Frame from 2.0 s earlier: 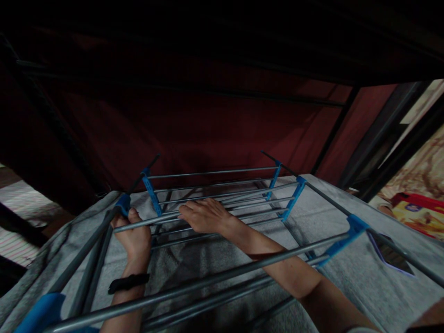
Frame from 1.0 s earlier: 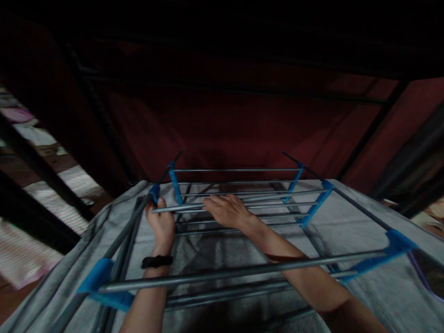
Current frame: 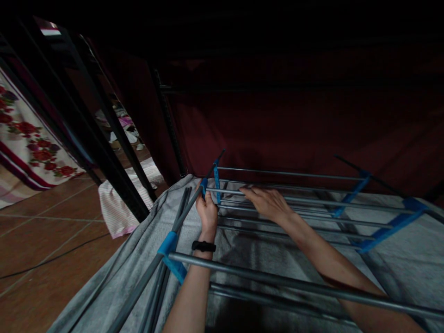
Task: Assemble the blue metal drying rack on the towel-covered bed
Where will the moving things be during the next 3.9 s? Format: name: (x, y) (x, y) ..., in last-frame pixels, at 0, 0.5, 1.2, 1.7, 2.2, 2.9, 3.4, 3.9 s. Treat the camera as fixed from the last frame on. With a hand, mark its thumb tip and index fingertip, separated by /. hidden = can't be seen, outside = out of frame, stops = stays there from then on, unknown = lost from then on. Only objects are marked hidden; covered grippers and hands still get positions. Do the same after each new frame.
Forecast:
blue and gray metal drying rack: (273, 236) (273, 236) (273, 236) (273, 236) (273, 236) (279, 235) (290, 237) (302, 237)
left hand: (207, 191)/(204, 181) (208, 192)/(205, 184) (209, 192)/(207, 184) (209, 192)/(206, 184) (209, 192)/(206, 183) (207, 188)/(211, 192) (217, 218)/(206, 207) unknown
right hand: (249, 198)/(239, 190) (248, 198)/(242, 194) (248, 198)/(244, 196) (248, 197)/(244, 196) (247, 198)/(241, 194) (253, 197)/(245, 190) (296, 200)/(287, 192) (310, 200)/(301, 193)

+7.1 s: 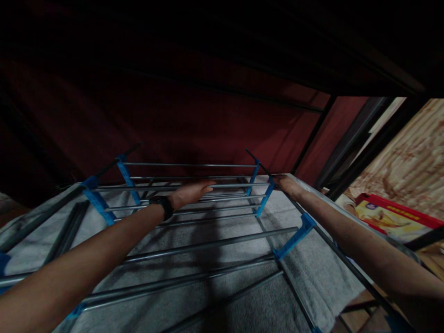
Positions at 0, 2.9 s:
blue and gray metal drying rack: (198, 222) (198, 234)
left hand: (211, 189)/(216, 184) (107, 195)/(104, 193)

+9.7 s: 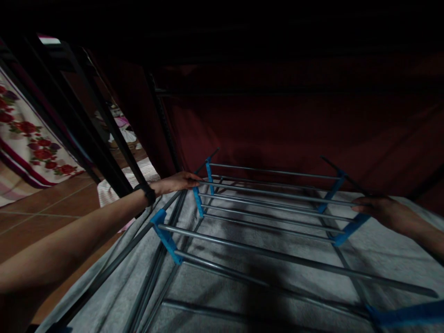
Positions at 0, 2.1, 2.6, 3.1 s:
left hand: (202, 187)/(204, 185) (203, 178)/(202, 179) stops

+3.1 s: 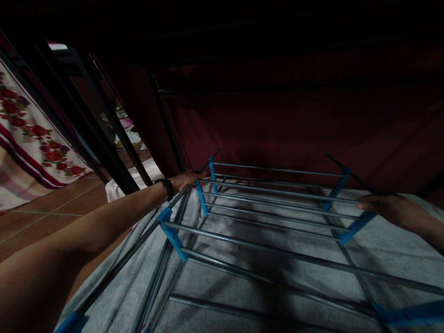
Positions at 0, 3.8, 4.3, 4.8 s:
left hand: (208, 175)/(207, 180) (206, 165)/(207, 171) (209, 166)/(208, 168) unknown

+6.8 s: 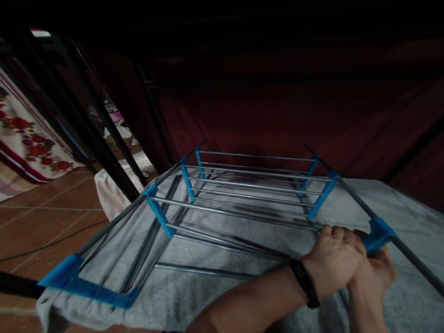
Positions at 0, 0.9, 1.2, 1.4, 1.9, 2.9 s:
blue and gray metal drying rack: (239, 217) (253, 215) stops
left hand: (354, 252)/(351, 242) (356, 234)/(352, 237) (362, 236)/(357, 236) (359, 234)/(358, 235) (359, 230)/(355, 234) (360, 232)/(359, 229)
right hand: (351, 241)/(353, 238) (366, 239)/(358, 234) (367, 238)/(354, 232) (370, 238)/(359, 227) (364, 237)/(354, 224) (367, 237)/(352, 224)

